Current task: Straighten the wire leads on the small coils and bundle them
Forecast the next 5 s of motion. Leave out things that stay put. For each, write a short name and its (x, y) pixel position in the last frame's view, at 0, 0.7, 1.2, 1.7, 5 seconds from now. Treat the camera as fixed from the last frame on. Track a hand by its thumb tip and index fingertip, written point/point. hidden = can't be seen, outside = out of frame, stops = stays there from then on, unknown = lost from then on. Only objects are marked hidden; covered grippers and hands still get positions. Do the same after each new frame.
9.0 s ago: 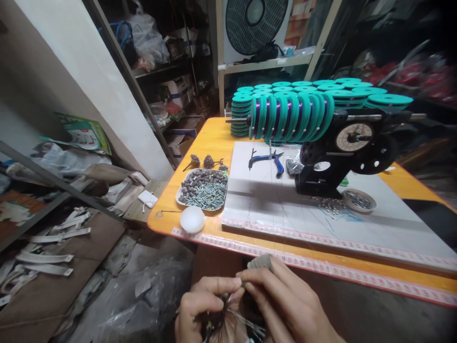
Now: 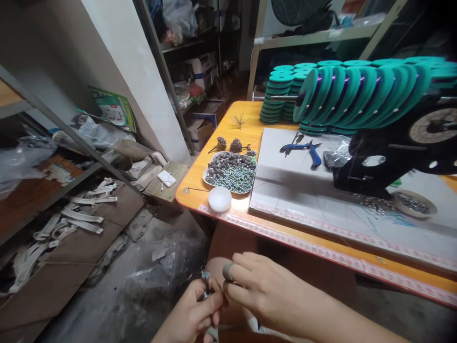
bundle of small blue-green coils: (206, 277) (204, 262) (199, 254) (227, 248) (229, 259)
left hand: (223, 285)/(217, 297) (218, 262)/(228, 275) (209, 255)/(216, 262) (234, 252)/(246, 267) (218, 241)/(222, 258)
right hand: (233, 285)/(235, 293) (234, 201)/(232, 207) (236, 201)/(233, 207) (260, 241)/(251, 244) (285, 274)/(283, 288)

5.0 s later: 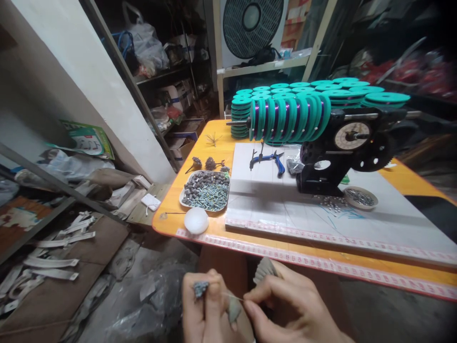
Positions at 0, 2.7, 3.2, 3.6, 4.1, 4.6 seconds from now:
bundle of small blue-green coils: (201, 288) (147, 216) (205, 190) (194, 181) (210, 269) (209, 281)
single thin wire lead: (236, 298) (256, 306) (253, 295) (252, 287) (249, 278) (249, 282)
left hand: (188, 270)/(195, 288) (167, 209)/(168, 220) (211, 196)/(206, 202) (207, 191)/(208, 194) (249, 272)/(240, 271) (251, 279)/(238, 285)
right hand: (256, 293)/(255, 309) (264, 297)/(259, 307) unknown

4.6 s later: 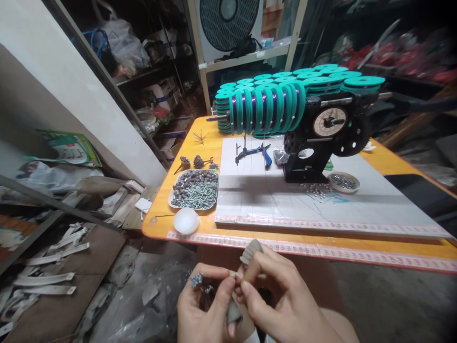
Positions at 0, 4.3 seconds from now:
bundle of small blue-green coils: (197, 281) (196, 299)
single thin wire lead: (237, 277) (228, 303)
left hand: (238, 274)/(228, 281) (195, 284)/(199, 299)
right hand: (245, 285)/(253, 299) (249, 294)/(248, 308)

